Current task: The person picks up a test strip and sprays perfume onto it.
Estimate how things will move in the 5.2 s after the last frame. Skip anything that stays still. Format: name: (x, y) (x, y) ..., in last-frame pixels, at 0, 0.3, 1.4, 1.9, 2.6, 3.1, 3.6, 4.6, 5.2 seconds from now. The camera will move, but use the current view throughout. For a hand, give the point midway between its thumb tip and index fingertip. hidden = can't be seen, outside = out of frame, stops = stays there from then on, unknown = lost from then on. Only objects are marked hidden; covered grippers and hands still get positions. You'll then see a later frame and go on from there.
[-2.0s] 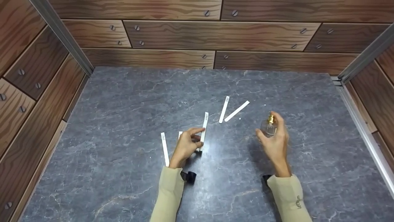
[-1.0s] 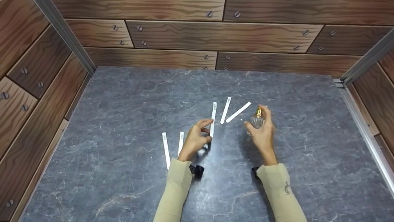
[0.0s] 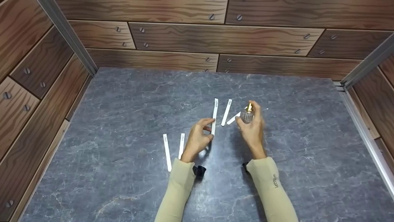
glass perfume bottle with gold sprayer: (247, 115) (246, 115) (254, 115) (261, 118) (264, 122) (265, 124) (264, 122) (266, 124) (265, 125)
left hand: (218, 130) (218, 130) (219, 131) (219, 130) (218, 128) (219, 126) (218, 126) (215, 124) (204, 126)
right hand: (248, 112) (247, 112) (254, 113) (260, 115) (263, 119) stops

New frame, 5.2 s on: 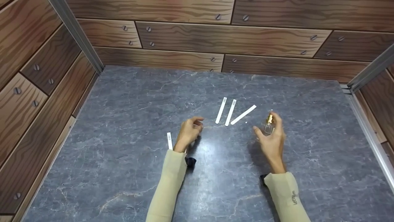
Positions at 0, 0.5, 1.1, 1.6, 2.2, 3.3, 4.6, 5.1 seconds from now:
white paper test strip: (188, 142) (188, 142) (188, 142) (188, 142) (188, 142) (181, 150) (188, 135) (196, 129)
left hand: (208, 126) (199, 131) (192, 137) (188, 142) (188, 148) (189, 153) (195, 148) (203, 144)

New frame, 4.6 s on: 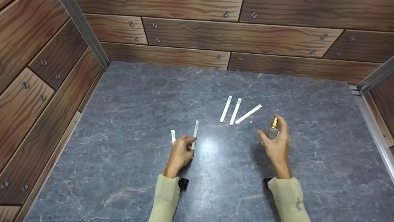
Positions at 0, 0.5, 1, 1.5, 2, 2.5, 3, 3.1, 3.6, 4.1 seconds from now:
glass perfume bottle with gold sprayer: (273, 130) (274, 130) (271, 130) (268, 127) (264, 125) (259, 123) (254, 124) (253, 124) (257, 124) (263, 126)
white paper test strip: (195, 137) (202, 132) (210, 130) (213, 129) (215, 126) (217, 124) (223, 128) (225, 129) stops
left hand: (199, 146) (207, 142) (215, 141) (219, 141) (220, 139) (223, 139) (228, 141) stops
right hand: (271, 126) (271, 126) (269, 126) (265, 123) (261, 123) (259, 121) (253, 121) (253, 121) (256, 122) (261, 122)

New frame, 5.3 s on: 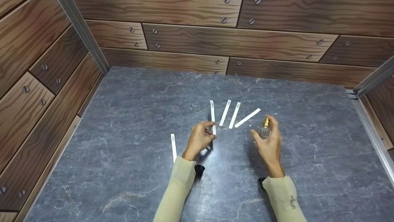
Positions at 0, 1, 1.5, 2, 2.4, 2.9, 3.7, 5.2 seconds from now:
white paper test strip: (213, 118) (213, 114) stops
left hand: (220, 132) (219, 128) (217, 125) (214, 123) (212, 126) (211, 129) (202, 134) (180, 146)

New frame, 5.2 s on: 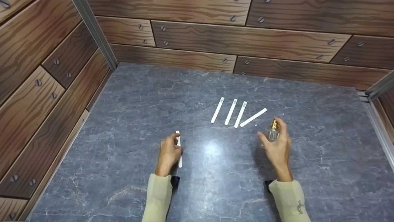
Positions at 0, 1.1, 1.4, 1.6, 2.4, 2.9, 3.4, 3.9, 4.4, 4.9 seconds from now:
glass perfume bottle with gold sprayer: (273, 133) (273, 133) (272, 133) (272, 133) (267, 131) (260, 131) (256, 128) (249, 127) stops
white paper test strip: (179, 149) (182, 149) (185, 148) (187, 149) (192, 137) (201, 133) (215, 132) (218, 133) (223, 133) (222, 132)
left hand: (185, 143) (186, 149) (186, 149) (188, 150) (200, 145) (210, 143) (222, 143) (227, 145) stops
right hand: (271, 128) (271, 129) (270, 128) (270, 128) (265, 127) (258, 127) (254, 125) (248, 124) (252, 124) (252, 124)

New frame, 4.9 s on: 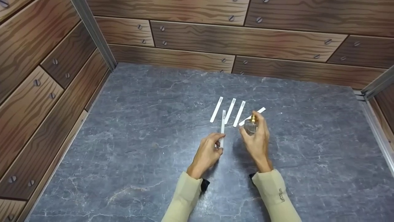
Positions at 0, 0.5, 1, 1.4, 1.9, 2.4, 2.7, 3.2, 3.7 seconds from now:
glass perfume bottle with gold sprayer: (251, 125) (254, 127) (263, 129) (264, 128) (268, 129) (271, 129) (270, 129) (268, 129) (260, 134)
white paper test strip: (223, 129) (220, 127) (216, 124) (207, 118) (204, 112) stops
left hand: (227, 143) (225, 143) (223, 138) (216, 132) (213, 127) (213, 124) (212, 124) stops
right hand: (251, 123) (254, 123) (262, 125) (263, 124) (266, 125) (271, 123) (270, 124) (269, 125) (262, 128)

